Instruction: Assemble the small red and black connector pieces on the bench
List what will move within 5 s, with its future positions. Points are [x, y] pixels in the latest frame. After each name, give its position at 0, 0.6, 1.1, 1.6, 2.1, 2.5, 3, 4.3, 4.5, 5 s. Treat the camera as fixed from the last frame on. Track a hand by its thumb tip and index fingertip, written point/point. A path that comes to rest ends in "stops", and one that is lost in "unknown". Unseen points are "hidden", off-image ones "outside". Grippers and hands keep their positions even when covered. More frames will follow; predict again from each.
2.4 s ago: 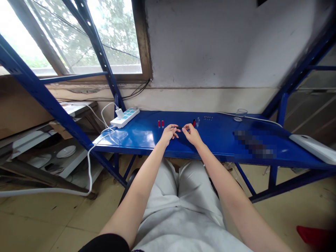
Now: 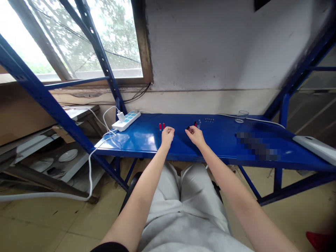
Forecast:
dark red connector piece: [188, 129] [197, 129] stops
red connector piece: [163, 126] [163, 126] [163, 126] [163, 126] [163, 126] [163, 126] [163, 126] hidden hidden [176, 128]
right hand: [186, 130]/[187, 132] [196, 132]/[199, 133] [195, 130]/[197, 131] [199, 132]/[199, 132] [198, 131]/[200, 132] [197, 131]/[199, 131] [200, 132]/[202, 131] [184, 130]/[182, 131] stops

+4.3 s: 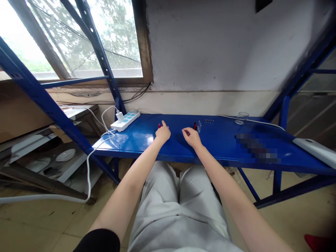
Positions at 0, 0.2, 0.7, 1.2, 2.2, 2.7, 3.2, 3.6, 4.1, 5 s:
left hand: [168, 127]/[163, 122] [166, 129]/[164, 123] [175, 126]/[176, 128] [176, 127]/[178, 128] [178, 129]/[179, 129] [177, 129]/[179, 129] [178, 129]/[178, 130] [177, 130]/[178, 130] [175, 128]/[176, 130] [175, 127]/[175, 129]

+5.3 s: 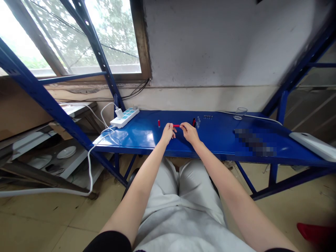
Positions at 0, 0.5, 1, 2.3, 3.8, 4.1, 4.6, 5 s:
left hand: [172, 123]/[173, 127] [171, 123]/[173, 129] [172, 122]/[174, 129] [174, 122]/[175, 128] [182, 126]/[182, 128] [183, 129]/[181, 132] [181, 128]/[177, 134] [178, 129]/[173, 134]

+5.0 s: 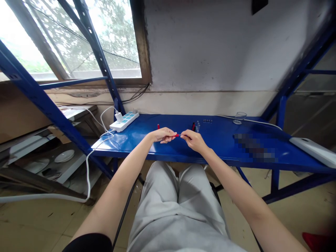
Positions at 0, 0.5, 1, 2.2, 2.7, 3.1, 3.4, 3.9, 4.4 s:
red connector piece: [176, 135] [173, 136] [167, 135] [171, 129] [172, 130] [173, 130] stops
left hand: [178, 134]/[173, 139] [175, 134]/[170, 140] [165, 135]/[170, 135] [169, 128]/[169, 129] [170, 128]/[170, 129] [171, 128]/[170, 130] stops

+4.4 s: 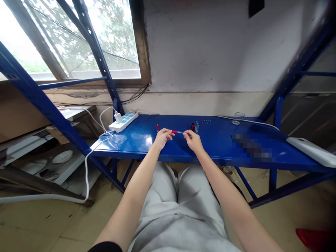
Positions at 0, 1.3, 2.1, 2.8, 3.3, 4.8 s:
red connector piece: [174, 132] [176, 132] [182, 133] [191, 128] [193, 131] [193, 131]
clear plastic tube: [180, 132] [182, 134] [202, 133] [199, 131] stops
left hand: [172, 130]/[169, 132] [179, 133]/[177, 132] [184, 136]/[183, 132] [194, 131]/[192, 129] [194, 134]/[193, 132] [159, 124]/[160, 128]
right hand: [184, 133]/[183, 136] [183, 136]/[182, 137] [203, 137]/[202, 137] [198, 133]/[199, 134] [197, 134]/[198, 135] [173, 131]/[173, 134]

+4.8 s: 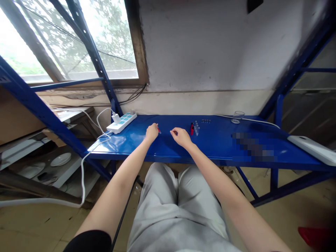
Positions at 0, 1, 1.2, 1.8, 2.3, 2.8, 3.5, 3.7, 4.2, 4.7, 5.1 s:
red connector piece: [158, 130] [165, 130] [165, 130] [162, 128] [188, 134] [191, 136] [191, 134] [185, 133] [170, 130] stops
clear plastic tube: [160, 132] [170, 131] [170, 131] [168, 130] [198, 135] [198, 136] [200, 136] [198, 137] [175, 131] [176, 132] [176, 134]
left hand: [157, 124]/[158, 128] [162, 126]/[163, 130] [161, 126]/[163, 130] [163, 126]/[163, 128] [193, 136]/[190, 135] [195, 138]/[191, 138] [190, 136]/[193, 134] [183, 133]/[184, 132] [167, 130]/[167, 129] [167, 130]/[167, 129] [169, 131]/[170, 127]
right hand: [171, 131]/[172, 135] [172, 130]/[172, 132] [171, 132]/[171, 130] [172, 133]/[169, 133] [198, 136]/[198, 137] [198, 138]/[199, 138] [198, 138]/[199, 139] [199, 138]/[199, 139] [177, 134]/[178, 134] [177, 136]/[178, 136] [177, 137]/[178, 136]

